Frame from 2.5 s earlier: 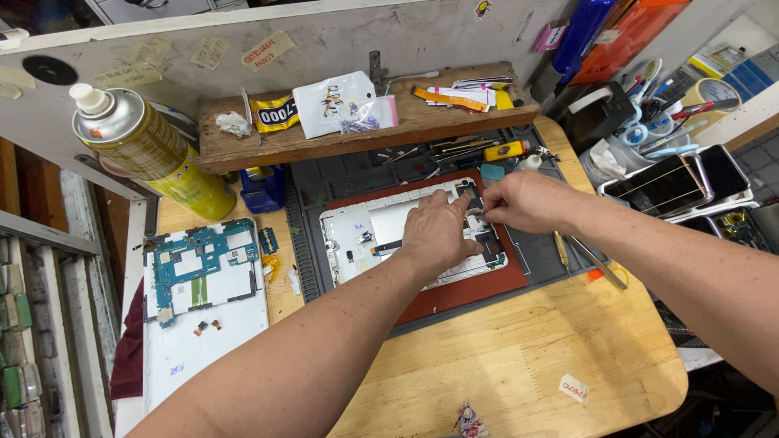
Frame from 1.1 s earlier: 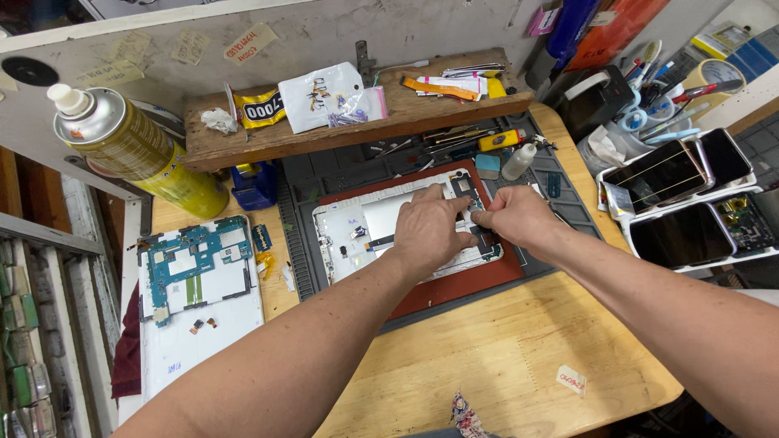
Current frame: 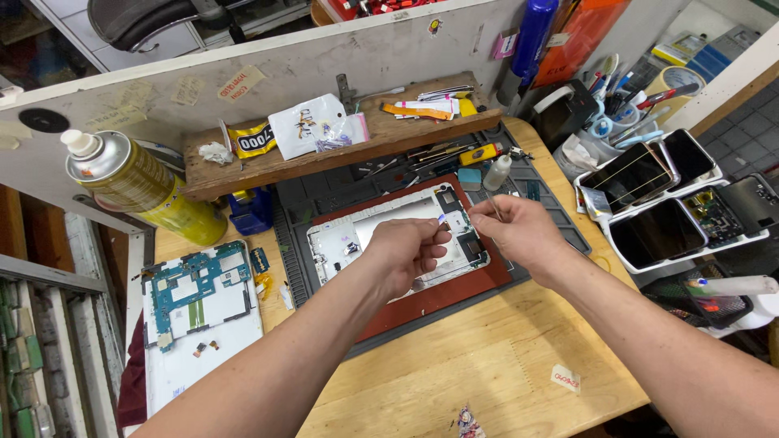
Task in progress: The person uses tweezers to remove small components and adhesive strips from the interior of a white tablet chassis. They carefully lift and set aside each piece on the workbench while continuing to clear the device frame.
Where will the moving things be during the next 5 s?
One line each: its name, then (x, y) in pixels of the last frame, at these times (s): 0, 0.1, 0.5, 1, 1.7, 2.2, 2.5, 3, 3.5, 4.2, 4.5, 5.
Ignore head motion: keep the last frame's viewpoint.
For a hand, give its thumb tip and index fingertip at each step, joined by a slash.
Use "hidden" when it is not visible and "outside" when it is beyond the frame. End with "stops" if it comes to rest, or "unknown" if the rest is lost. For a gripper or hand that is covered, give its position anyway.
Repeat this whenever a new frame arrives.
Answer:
flat metal pry tool: (497, 211) (482, 216) (431, 244) (423, 248) (509, 236) (520, 257) (521, 263) (524, 276) stops
metal tweezers: (565, 237) (565, 237) (565, 237) (565, 237) (565, 237) (565, 237) (527, 208) (525, 204) (470, 278) (457, 263) (458, 266) (459, 259)
small circuit board with white and blue label: (442, 220) (444, 221) (428, 235) (375, 229) hidden hidden hidden hidden hidden (328, 236) stops
left hand: (436, 223)/(444, 230) (436, 224)/(442, 229) (418, 237)/(427, 235) (370, 225)/(371, 228) (382, 233)/(382, 233) (373, 259)/(374, 262) (373, 256)/(373, 258) (402, 210)/(411, 212) (407, 202)/(417, 204) (414, 203)/(427, 213) (448, 252)/(438, 231) (437, 240)/(428, 241)
right hand: (473, 220)/(472, 219) (463, 218)/(456, 215) (433, 228)/(429, 229) (436, 245)/(427, 234) (502, 236)/(506, 244) (498, 254)/(505, 244) (506, 233)/(518, 216) (521, 207)/(528, 203) (460, 279)/(456, 263) (458, 268)/(462, 257) (458, 270)/(461, 255) (460, 273)/(457, 240)

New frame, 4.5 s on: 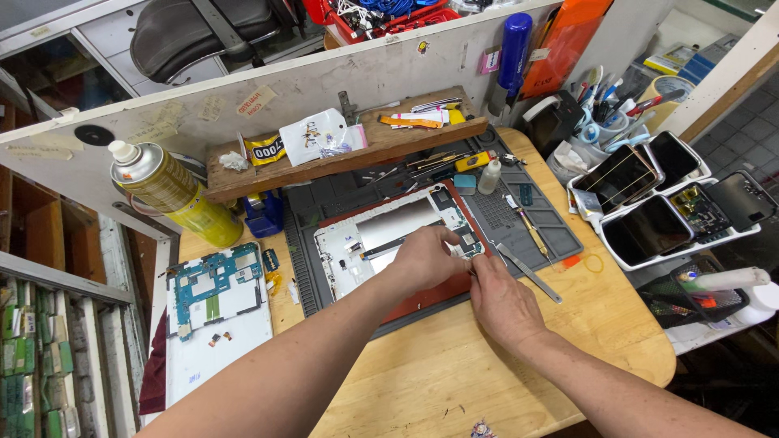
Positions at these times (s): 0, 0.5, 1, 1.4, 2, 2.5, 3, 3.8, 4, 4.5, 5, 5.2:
left hand: (464, 263)/(454, 243) (454, 253)/(446, 254) (452, 250)/(444, 255) (449, 248)/(442, 252) (450, 251)/(445, 258) (451, 251)/(446, 259) (452, 256)/(446, 258) (451, 266)/(445, 251) (454, 270)/(446, 253) (454, 262)/(447, 255) (452, 265)/(449, 265) (453, 264)/(449, 264)
right hand: (475, 281)/(478, 267) (477, 283)/(474, 251) (478, 269)/(476, 250) (478, 270)/(473, 252) (485, 274)/(478, 261) (479, 274)/(483, 266) (481, 264)/(488, 260) (484, 268)/(481, 260) (486, 266)/(482, 258) (484, 269)/(486, 263) (485, 271)/(484, 276) (481, 269)/(483, 273)

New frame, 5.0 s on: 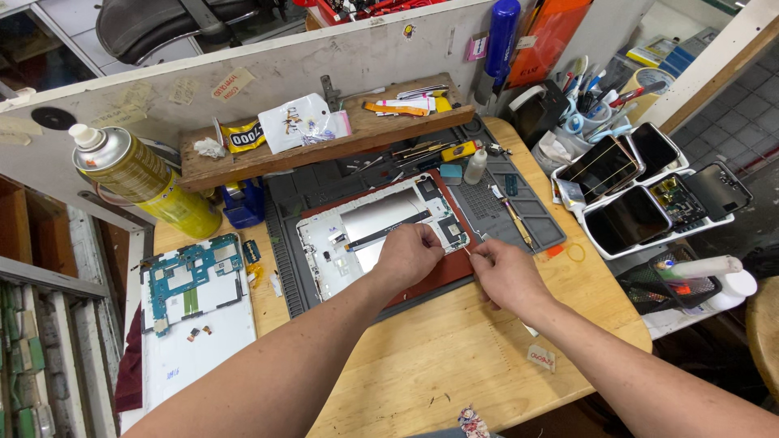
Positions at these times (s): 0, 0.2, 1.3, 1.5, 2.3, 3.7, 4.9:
metal tweezers: (472, 258) (469, 256) (464, 256) (463, 255) (458, 237) (464, 239) (473, 218)
left hand: (440, 252)/(437, 252) (440, 250)/(437, 251) (438, 250)/(436, 250) (437, 249)/(433, 250) (437, 245)/(434, 249) (436, 252)/(431, 258) (423, 223)/(423, 229)
right hand: (472, 257)/(471, 262) (468, 255)/(470, 259) (461, 251)/(459, 258) (458, 254)/(457, 260) (458, 248)/(457, 237) (461, 250)/(465, 249) (461, 232)/(465, 233)

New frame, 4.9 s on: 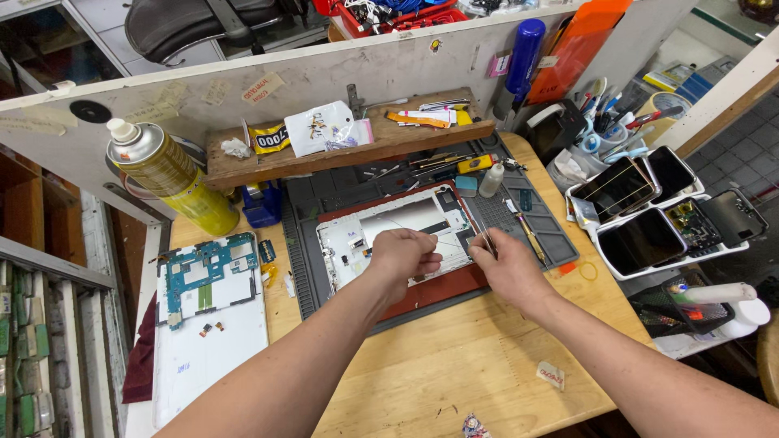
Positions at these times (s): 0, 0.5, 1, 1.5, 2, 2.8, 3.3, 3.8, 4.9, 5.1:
metal tweezers: (483, 237) (476, 256) (466, 240) (472, 259) (434, 265) (489, 264) (489, 266) (489, 265) (492, 247) (493, 222)
thin antenna wire: (450, 247) (409, 240) (388, 236) (431, 277) (399, 298) (313, 229) (311, 227) (307, 222) (311, 220) hidden
left hand: (434, 239)/(433, 245) (360, 223)/(360, 228) (333, 229)/(336, 237) (412, 279)/(417, 275) (394, 311)/(395, 312) (314, 248)/(311, 248) (313, 244)/(309, 247) (314, 243)/(306, 244) (308, 239)/(305, 246) (318, 266)/(325, 269)
right hand: (471, 250)/(474, 252) (447, 249)/(449, 254) (443, 248)/(444, 253) (450, 272)/(455, 270) (412, 277)/(418, 270) (468, 256)/(469, 271) (467, 259)/(467, 271) (468, 260)/(467, 273) (471, 249)/(472, 258) (476, 230)/(482, 228)

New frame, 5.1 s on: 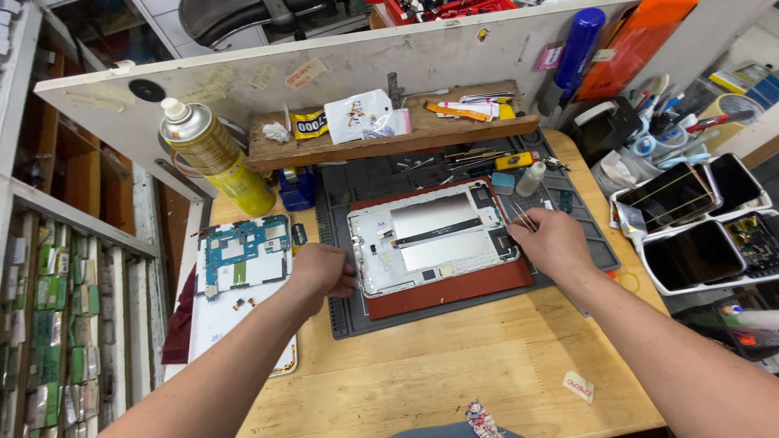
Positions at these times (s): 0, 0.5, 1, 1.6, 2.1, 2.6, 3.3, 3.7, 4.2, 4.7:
metal tweezers: (527, 221) (508, 218) (510, 222) (512, 222) (511, 223) (467, 242) (472, 236) (454, 221) (438, 229) (441, 243)
small circuit board with white and blue label: (385, 234) (385, 234) (382, 227) (386, 231) (368, 204) (416, 216) (429, 221) (436, 220) (358, 246) (324, 267)
left hand: (341, 254)/(349, 257) (359, 257)/(358, 265) (382, 238)/(375, 221) (384, 236)/(377, 230) (373, 204)/(378, 207) (416, 222)/(416, 214) (423, 217)/(427, 215) (428, 217)/(422, 208) (348, 237)/(349, 231) (324, 258)/(324, 257)
right hand: (508, 229)/(514, 227) (492, 230)/(509, 226) (493, 229)/(510, 224) (495, 233)/(512, 230) (494, 232)/(511, 228) (440, 214)/(436, 223) (434, 223)/(433, 218) (432, 242)/(432, 206) (419, 247)/(420, 219) (428, 253)/(425, 243)

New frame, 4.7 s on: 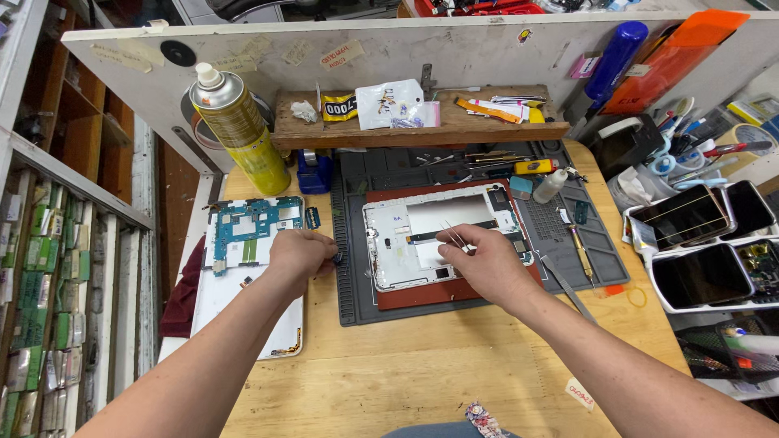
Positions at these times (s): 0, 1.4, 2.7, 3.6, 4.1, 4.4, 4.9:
metal tweezers: (459, 242) (450, 256) hidden (565, 277) stops
small translucent squeeze bottle: (550, 186) (550, 186) (486, 222) (446, 242) (446, 242) (443, 241) (459, 223)
left hand: (335, 247)/(335, 247) (437, 247)/(434, 255) (396, 264)/(365, 216) (393, 264)/(363, 216) stops
right hand: (443, 251)/(440, 241) (458, 268)/(453, 261) (482, 221)/(489, 210) (443, 249)/(440, 231) (442, 250)/(439, 232) (440, 248)/(437, 231) (457, 221)/(457, 214)

